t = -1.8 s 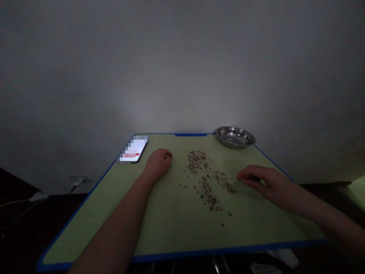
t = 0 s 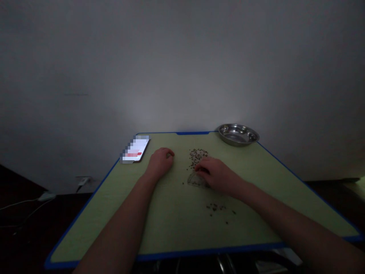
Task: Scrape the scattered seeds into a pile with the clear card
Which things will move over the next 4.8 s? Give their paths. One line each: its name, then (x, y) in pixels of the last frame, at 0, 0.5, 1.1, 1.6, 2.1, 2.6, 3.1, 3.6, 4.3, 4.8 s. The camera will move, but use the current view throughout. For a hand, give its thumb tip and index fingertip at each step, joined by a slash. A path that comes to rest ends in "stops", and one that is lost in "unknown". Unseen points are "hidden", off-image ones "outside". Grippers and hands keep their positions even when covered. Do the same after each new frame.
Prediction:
clear plastic card: (197, 180) (188, 183) (238, 170) (225, 186) (199, 164) (237, 189) (231, 199) (218, 196) (210, 195) (251, 202)
small mixed seeds: (200, 166) (199, 159) (208, 171) (204, 168) (196, 163) (202, 163) stops
right hand: (198, 172)/(195, 175) (191, 175)/(188, 177) (232, 164)/(233, 168) (220, 178)/(221, 182) (198, 157)/(198, 159) (235, 180)/(238, 186) (230, 189)/(232, 195) (220, 184)/(221, 189) (213, 185)/(211, 189) (249, 194)/(251, 201)

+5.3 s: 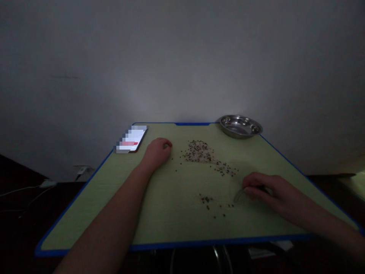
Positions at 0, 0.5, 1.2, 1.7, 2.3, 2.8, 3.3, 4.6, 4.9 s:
clear plastic card: (245, 196) (241, 199) (227, 203) (212, 187) (218, 180) (213, 179) (210, 180) (212, 195) (203, 189)
right hand: (246, 189)/(245, 195) (241, 189)/(240, 195) (227, 192)/(225, 197) (212, 178)/(210, 182) (219, 172)/(217, 175) (216, 170)/(213, 173) (211, 171)/(209, 175) (211, 183)/(209, 188) (206, 180)/(203, 182)

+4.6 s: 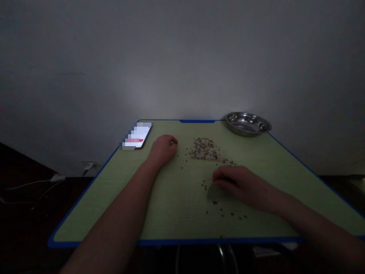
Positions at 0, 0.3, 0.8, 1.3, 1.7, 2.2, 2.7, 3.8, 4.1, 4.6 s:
clear plastic card: (218, 193) (208, 187) (228, 169) (230, 184) (218, 187) (210, 191) (241, 195) (214, 224) (213, 225) (220, 208)
right hand: (217, 181)/(215, 186) (211, 177)/(209, 180) (229, 163)/(228, 165) (228, 173)/(226, 177) (217, 177)/(216, 182) (212, 179)/(210, 182) (243, 184)/(240, 187) (207, 210)/(208, 214) (207, 212)/(208, 215) (221, 198)/(219, 203)

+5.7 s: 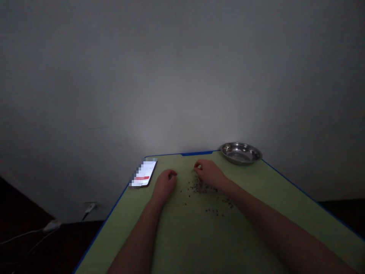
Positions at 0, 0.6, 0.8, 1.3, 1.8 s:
clear plastic card: (198, 174) (191, 181) (191, 181) (183, 185) (179, 207)
small mixed seeds: (201, 187) (192, 192) (192, 192) (190, 194) (201, 180)
right hand: (196, 169)/(195, 169) (191, 173)/(190, 173) (190, 174)/(190, 173) (182, 179)/(183, 180) (175, 201)/(175, 203)

